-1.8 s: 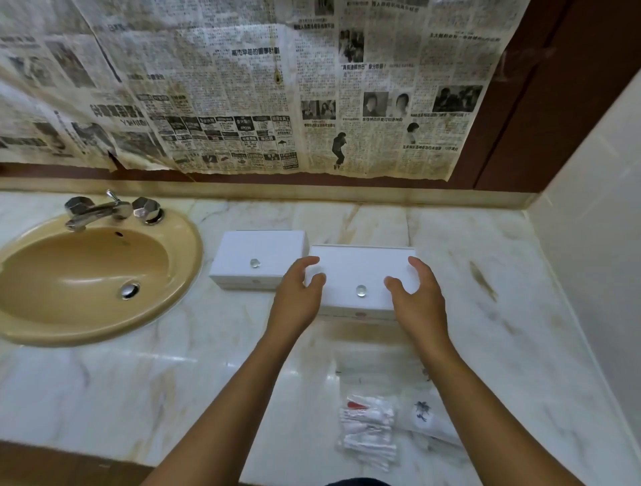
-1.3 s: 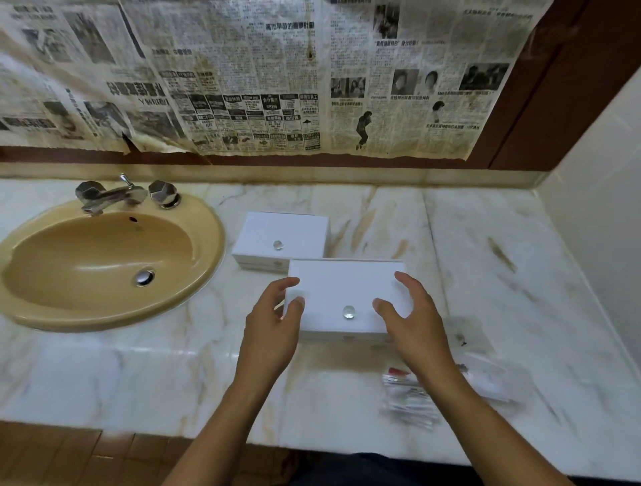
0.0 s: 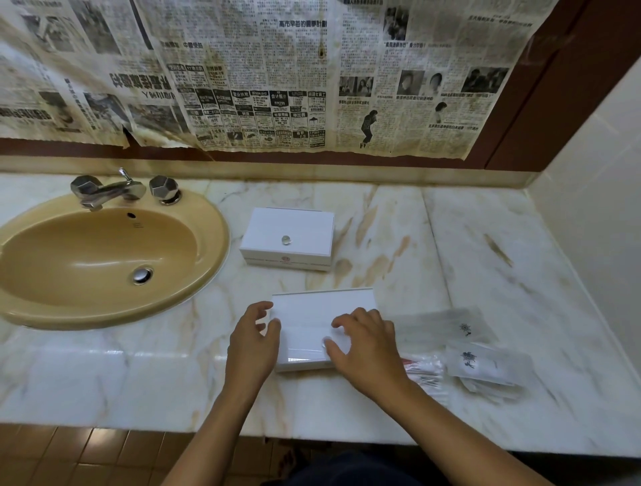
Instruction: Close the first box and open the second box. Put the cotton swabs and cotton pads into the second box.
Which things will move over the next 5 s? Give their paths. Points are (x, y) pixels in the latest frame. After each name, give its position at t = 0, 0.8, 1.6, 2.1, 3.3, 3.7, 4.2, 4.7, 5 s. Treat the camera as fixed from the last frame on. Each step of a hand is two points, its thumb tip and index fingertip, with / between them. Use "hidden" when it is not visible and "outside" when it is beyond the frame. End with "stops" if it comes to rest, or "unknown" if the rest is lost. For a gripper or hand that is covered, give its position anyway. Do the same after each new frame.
white hinged box with compartments: (322, 329) (321, 327) (328, 311) stops
long frosted toiletry packet: (436, 321) (436, 321) (436, 321) (434, 302) (318, 298) (324, 302) stops
left hand: (273, 318)/(271, 302) (272, 293)/(279, 298) (276, 271)/(282, 276) (277, 308)/(280, 293) stops
right hand: (325, 335)/(330, 319) (324, 251)/(327, 246) (408, 319)/(394, 304) (410, 294)/(400, 297) (306, 293)/(300, 294) (292, 315)/(304, 308) (322, 293)/(324, 287) (403, 312)/(390, 303) (402, 344)/(390, 327)

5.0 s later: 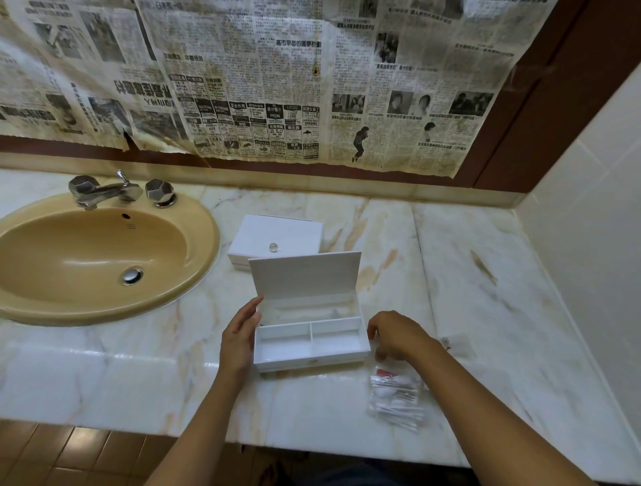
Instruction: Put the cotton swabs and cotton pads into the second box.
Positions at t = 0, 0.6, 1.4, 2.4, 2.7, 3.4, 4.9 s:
long frosted toiletry packet with logo: (431, 347) (424, 336) (353, 291) (304, 311) stops
right hand: (381, 356)/(371, 338) (386, 332)/(374, 322) (340, 292)/(334, 285) (279, 313)/(287, 315) (282, 314)/(277, 310) (290, 314)/(303, 334) (381, 378)/(365, 319)

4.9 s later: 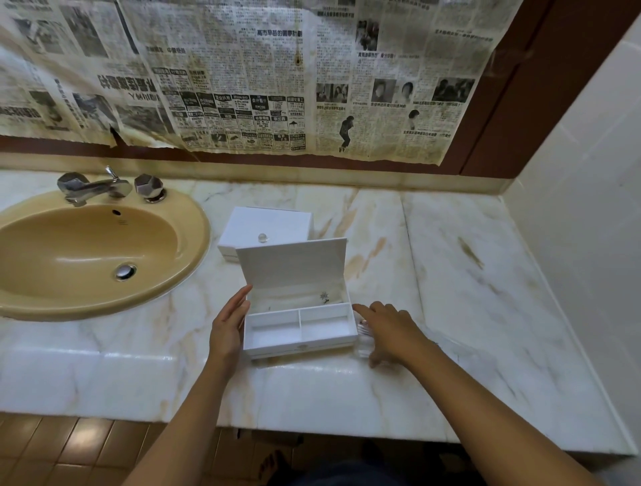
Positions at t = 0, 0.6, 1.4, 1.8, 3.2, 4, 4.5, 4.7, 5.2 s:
clear packet of cotton swabs: (371, 331) (372, 322) (323, 305) (319, 323) (325, 330) (325, 330) (325, 330) (325, 330) hidden
clear packet of cotton swabs: (353, 319) (353, 319) (353, 319) (353, 319) (367, 320) (366, 300) (327, 298) (320, 309) (322, 313)
right hand: (370, 361)/(353, 305) (378, 327)/(372, 323) (329, 310)/(320, 304) (332, 319)/(323, 320) (376, 325)/(371, 320) (380, 297)/(369, 295) (332, 294)/(327, 294) (320, 299)/(318, 301) (327, 303)/(318, 302)

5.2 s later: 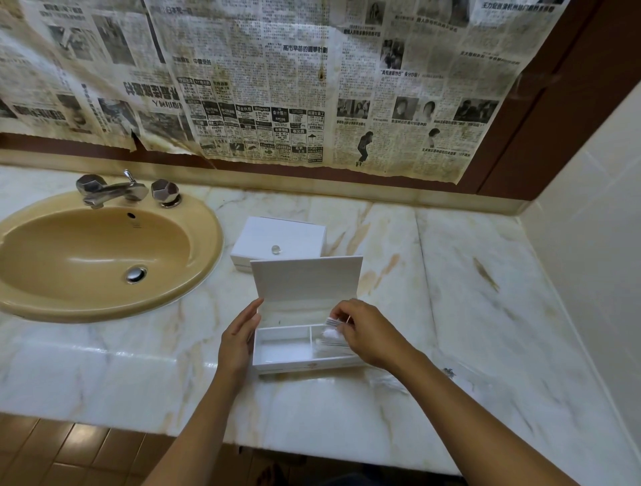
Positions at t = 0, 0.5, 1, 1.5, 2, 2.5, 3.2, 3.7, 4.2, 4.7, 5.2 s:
clear packet of cotton swabs: (384, 359) (384, 359) (384, 359) (384, 359) (385, 350) (360, 305) (333, 337) (329, 338) (329, 344) (328, 345) (336, 345)
right hand: (340, 321)/(331, 320) (334, 328)/(324, 323) (348, 311)/(339, 311) (391, 350)/(377, 323) (396, 343)/(384, 338) (351, 313)/(365, 312) (330, 330)/(337, 331) (336, 323)/(328, 320) (339, 337)/(324, 335) (349, 344)/(323, 332) (389, 326)/(372, 308)

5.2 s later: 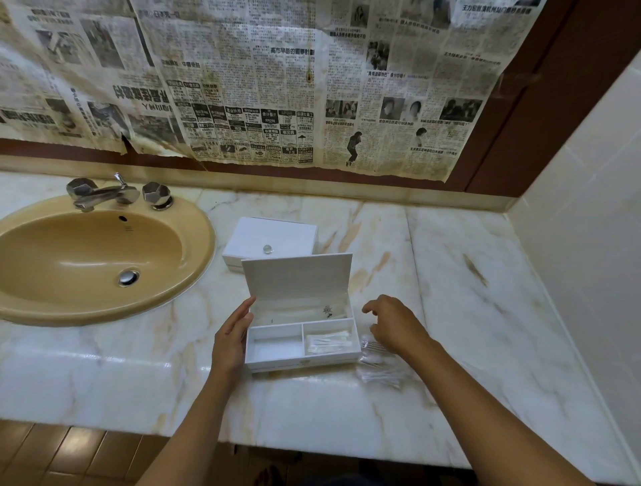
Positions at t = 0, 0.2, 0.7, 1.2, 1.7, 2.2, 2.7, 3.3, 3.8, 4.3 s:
clear packet of cotton swabs: (377, 356) (377, 356) (376, 348) (366, 296) (321, 326) (327, 319) (322, 336) (321, 341) (317, 343) (328, 341)
right hand: (380, 322)/(363, 305) (382, 340)/(368, 320) (384, 336)/(375, 337) (376, 298)/(365, 283) (326, 317)/(320, 316) (330, 310)/(319, 306) (326, 326)/(324, 327) (339, 329)/(325, 333) (332, 337)/(317, 341) (380, 336)/(366, 319)

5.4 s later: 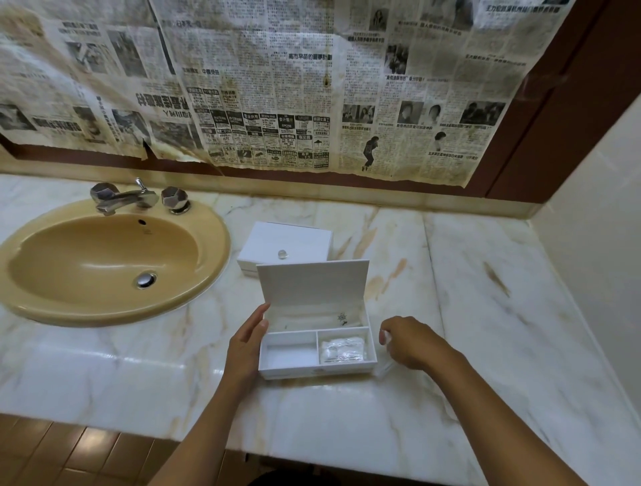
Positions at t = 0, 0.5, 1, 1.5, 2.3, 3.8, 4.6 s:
clear packet of cotton swabs: (390, 363) (390, 340) (338, 338) (336, 345) (332, 348) (343, 347) (343, 347)
frosted packet of cotton pads: (481, 394) (481, 394) (481, 394) (481, 394) (481, 394) (457, 388) (415, 350)
right hand: (395, 341)/(381, 341) (400, 330)/(394, 332) (342, 326)/(338, 331) (351, 324)/(333, 309) (338, 338)/(343, 355) (407, 357)/(424, 353) (391, 340)/(385, 322)

